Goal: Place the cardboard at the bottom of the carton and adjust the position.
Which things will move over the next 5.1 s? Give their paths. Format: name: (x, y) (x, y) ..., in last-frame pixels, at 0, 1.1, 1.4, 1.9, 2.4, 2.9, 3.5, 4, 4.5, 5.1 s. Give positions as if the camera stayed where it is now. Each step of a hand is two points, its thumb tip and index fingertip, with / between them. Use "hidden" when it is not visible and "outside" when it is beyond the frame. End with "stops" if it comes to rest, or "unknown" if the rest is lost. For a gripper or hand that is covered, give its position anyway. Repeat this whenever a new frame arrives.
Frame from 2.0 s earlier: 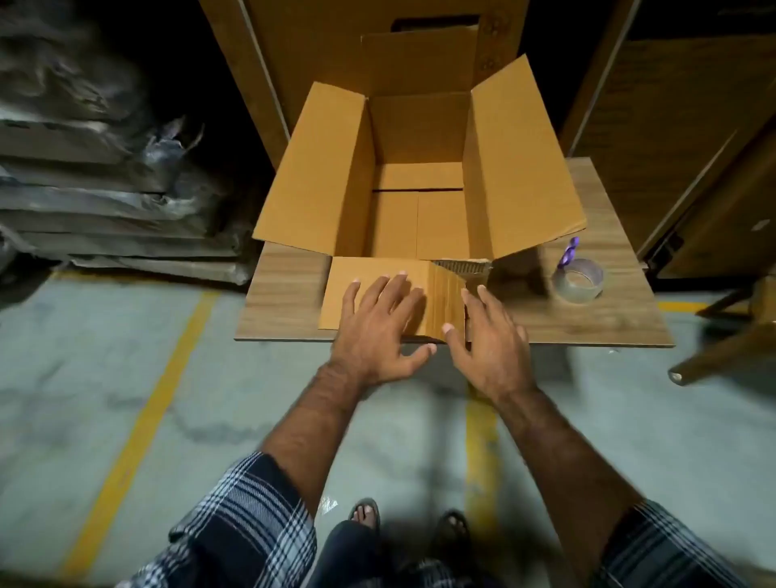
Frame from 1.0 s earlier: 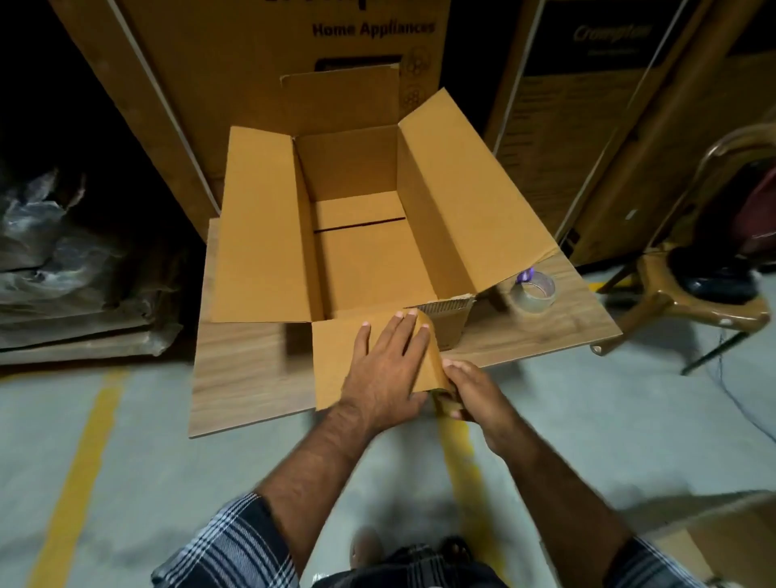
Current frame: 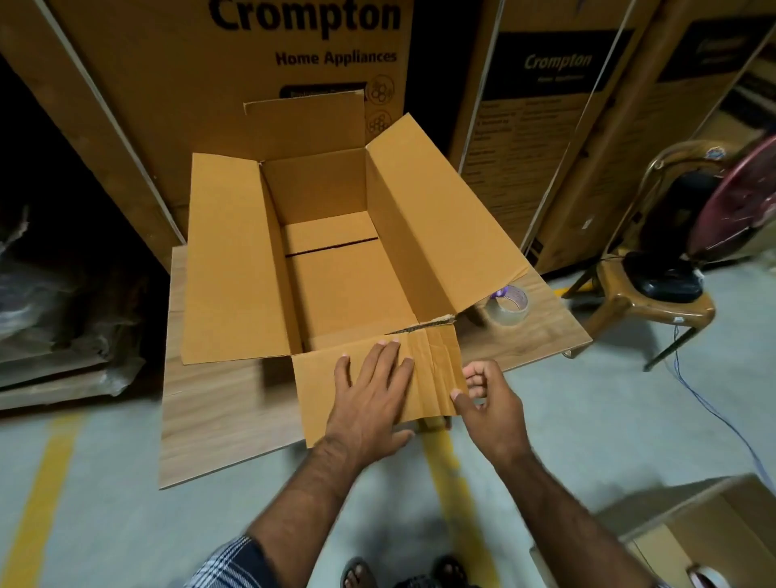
open brown cardboard carton: (338, 255) (335, 252) (343, 253) (361, 245) (364, 247) (358, 251) (359, 250) (362, 251) (375, 251) (357, 243)
left hand: (417, 427)/(407, 352) (403, 424)/(380, 333) (400, 433)/(380, 335) (407, 430)/(386, 336) (403, 432)/(388, 334) (408, 422)/(392, 327) (411, 422)/(392, 329) (412, 422)/(394, 327) (394, 372)/(376, 326) (377, 331)/(358, 246)
right hand: (456, 392)/(465, 378) (457, 365)/(462, 361) (453, 383)/(460, 379) (448, 351)/(455, 344) (422, 309)/(431, 332) (438, 310)/(443, 335) (416, 316)/(434, 337) (442, 308)/(444, 333) (475, 354)/(454, 327) (445, 287)/(441, 283)

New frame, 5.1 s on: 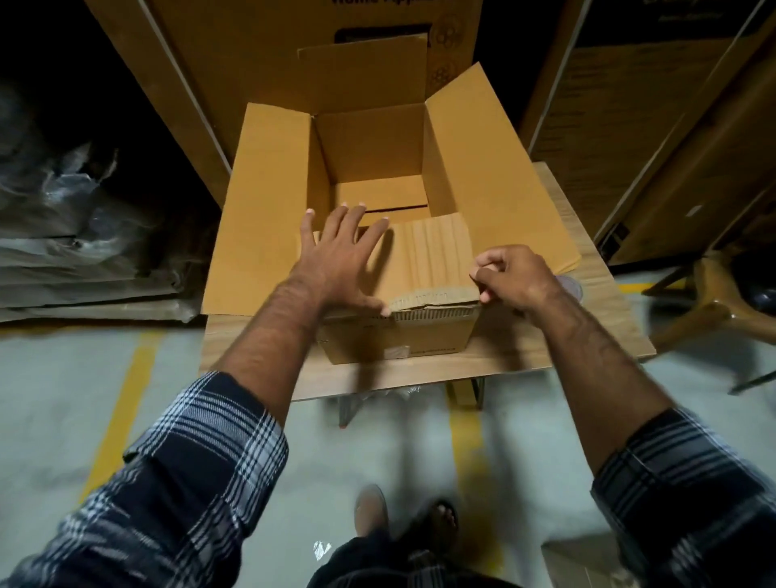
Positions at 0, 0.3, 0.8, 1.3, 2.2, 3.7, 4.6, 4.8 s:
left hand: (390, 309)/(383, 215) (399, 316)/(389, 227) (399, 316)/(395, 241) (398, 316)/(397, 245) (398, 314)/(384, 241) stops
right hand: (474, 271)/(473, 265) (474, 272)/(473, 264) (456, 285)/(455, 270) (415, 309)/(421, 300) (412, 356)/(419, 311) (436, 363)/(458, 315) (472, 306)/(478, 302) (470, 302)/(473, 299)

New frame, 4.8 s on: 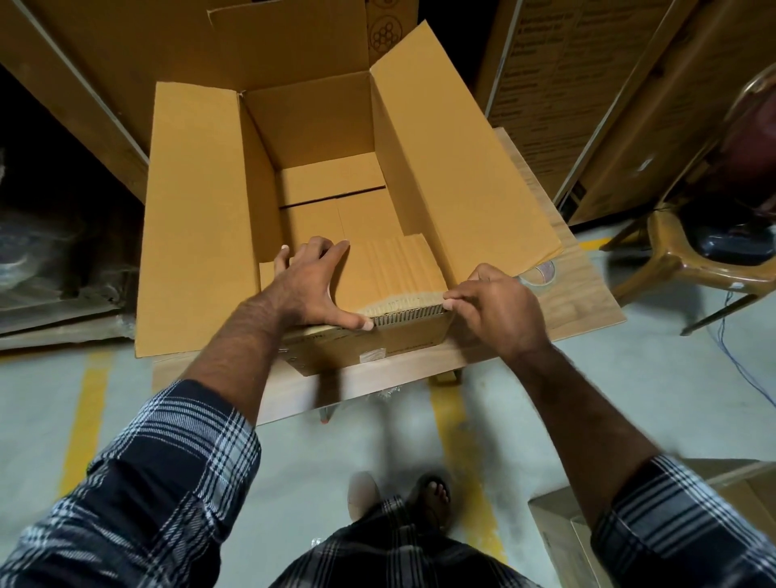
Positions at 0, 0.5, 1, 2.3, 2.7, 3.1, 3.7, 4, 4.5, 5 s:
left hand: (370, 325)/(346, 242) (371, 323)/(346, 239) (367, 323)/(343, 240) (335, 400)/(322, 360) (354, 446)/(352, 342) (359, 438)/(353, 333) (436, 418)/(399, 316) (430, 352)/(394, 311) (393, 298)/(388, 305) (409, 300)/(399, 307)
right hand: (446, 301)/(448, 296) (442, 298)/(449, 280) (451, 308)/(445, 305) (466, 322)/(470, 332) (456, 374)/(456, 338) (451, 372)/(451, 336) (444, 318)/(446, 315) (442, 315)/(448, 313) (445, 314)/(449, 312) (450, 312)/(452, 309)

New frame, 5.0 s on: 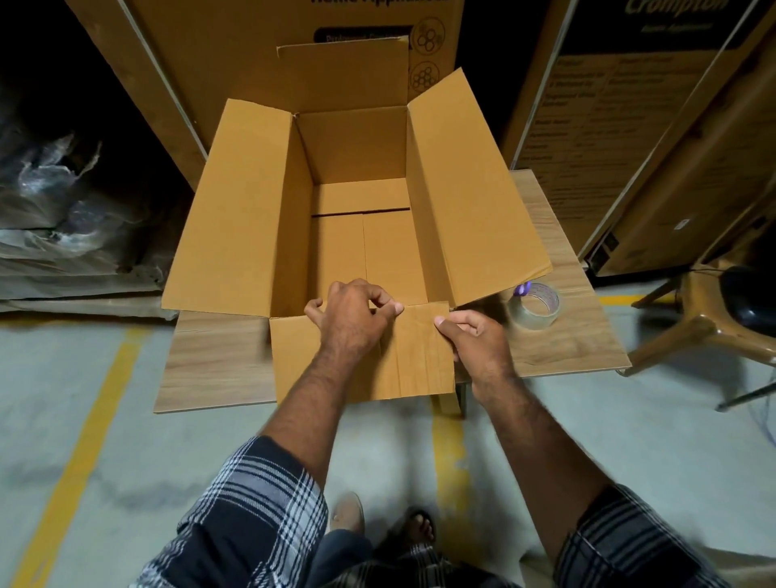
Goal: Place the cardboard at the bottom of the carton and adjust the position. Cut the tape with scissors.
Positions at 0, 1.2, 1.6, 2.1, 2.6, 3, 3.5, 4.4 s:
clear tape roll: (535, 306) (535, 306) (535, 306) (535, 306) (539, 304) (523, 340) (513, 346) (506, 353)
purple-handled scissors: (523, 290) (523, 290) (523, 290) (523, 290) (521, 285) (548, 306) (552, 352) (538, 330)
left hand: (400, 301)/(391, 306) (288, 297)/(276, 285) (291, 304)/(282, 298) (472, 337)/(468, 337) (512, 352)/(516, 353) (521, 332)/(503, 331) (531, 348)/(518, 313) (518, 340)/(508, 331)
right hand: (438, 318)/(442, 317) (434, 294)/(443, 277) (433, 304)/(438, 300) (497, 328)/(502, 326) (533, 335)/(535, 313) (530, 347)/(526, 337) (553, 350)/(541, 350) (541, 342)/(538, 332)

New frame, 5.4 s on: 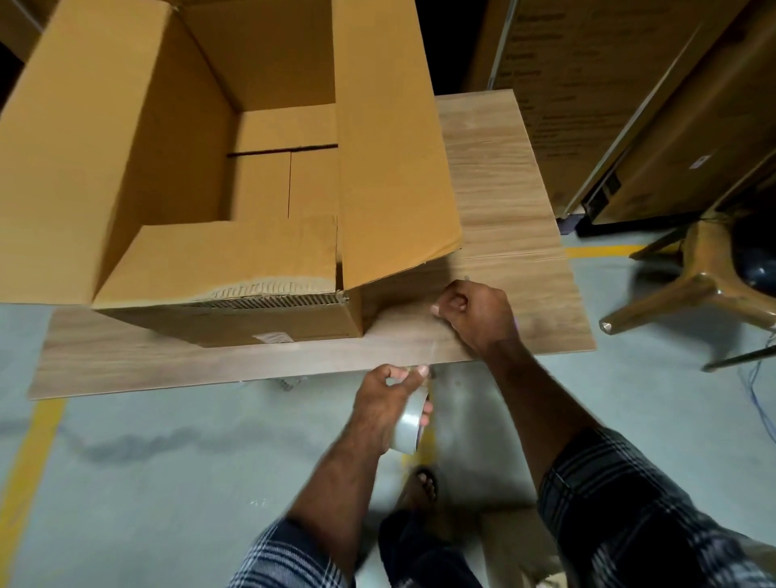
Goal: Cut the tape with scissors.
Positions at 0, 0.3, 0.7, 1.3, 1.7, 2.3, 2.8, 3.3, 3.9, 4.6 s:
clear tape roll: (410, 418) (413, 413) (412, 412) (412, 420) (410, 418) (412, 420) (403, 427) (398, 433) (394, 435) (379, 452)
purple-handled scissors: (501, 320) (505, 325) (486, 308) (478, 356) (472, 398) (443, 380) (436, 386) (433, 393) (439, 376) (431, 428)
left hand: (433, 367)/(411, 382) (423, 359)/(416, 384) (428, 365)/(417, 382) (427, 375)/(416, 386) (422, 383)/(425, 385) (424, 390)/(426, 389) (417, 395)/(416, 393) (413, 399)/(411, 399) (410, 389)/(407, 403) (400, 414)/(395, 419)
right hand: (438, 308)/(443, 308) (435, 307)/(440, 307) (493, 323)/(502, 315) (489, 375)/(482, 366) (476, 413)/(475, 400) (449, 390)/(448, 383) (439, 398)/(440, 387) (434, 403)/(436, 394) (443, 383)/(436, 384) (441, 443)/(432, 435)

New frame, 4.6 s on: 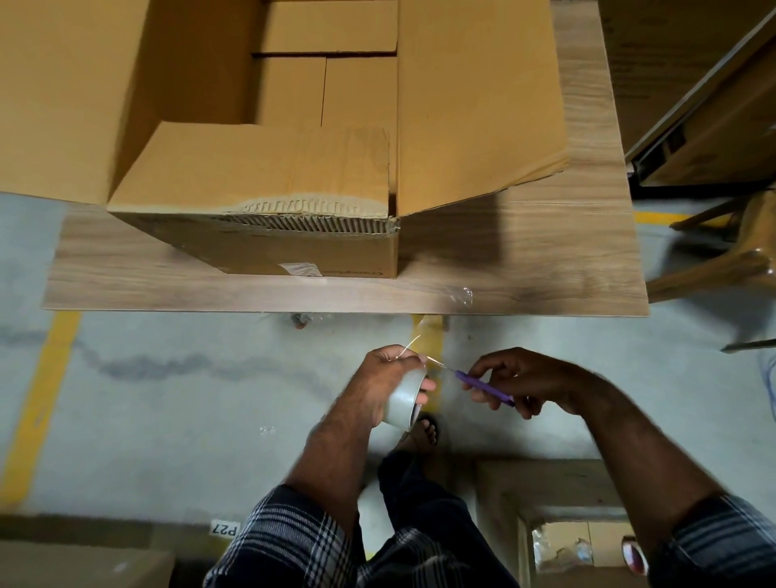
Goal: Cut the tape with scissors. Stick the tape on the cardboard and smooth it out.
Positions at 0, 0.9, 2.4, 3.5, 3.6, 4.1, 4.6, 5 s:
clear tape roll: (405, 398) (401, 400) (318, 395) (541, 241) (533, 241) stops
purple-handled scissors: (468, 379) (452, 375) (355, 411) (540, 195) (538, 195) (529, 196) (519, 197) (519, 197)
strip of clear tape: hidden hidden (409, 331) (444, 305) (448, 305) (451, 308) (446, 319) (368, 320)
left hand: (429, 363)/(423, 367) (425, 369)/(427, 370) (345, 356)/(354, 356) (431, 328)/(419, 320) (439, 326)/(436, 317) (442, 321)/(438, 326) (445, 321)/(438, 325) (329, 335)/(340, 321)
right hand: (479, 396)/(464, 387) (448, 388)/(446, 381) (359, 432)/(374, 386) (520, 266)/(530, 250) (517, 263)/(525, 254) (479, 326)/(483, 327) (457, 305)/(449, 305) (410, 300)/(413, 298)

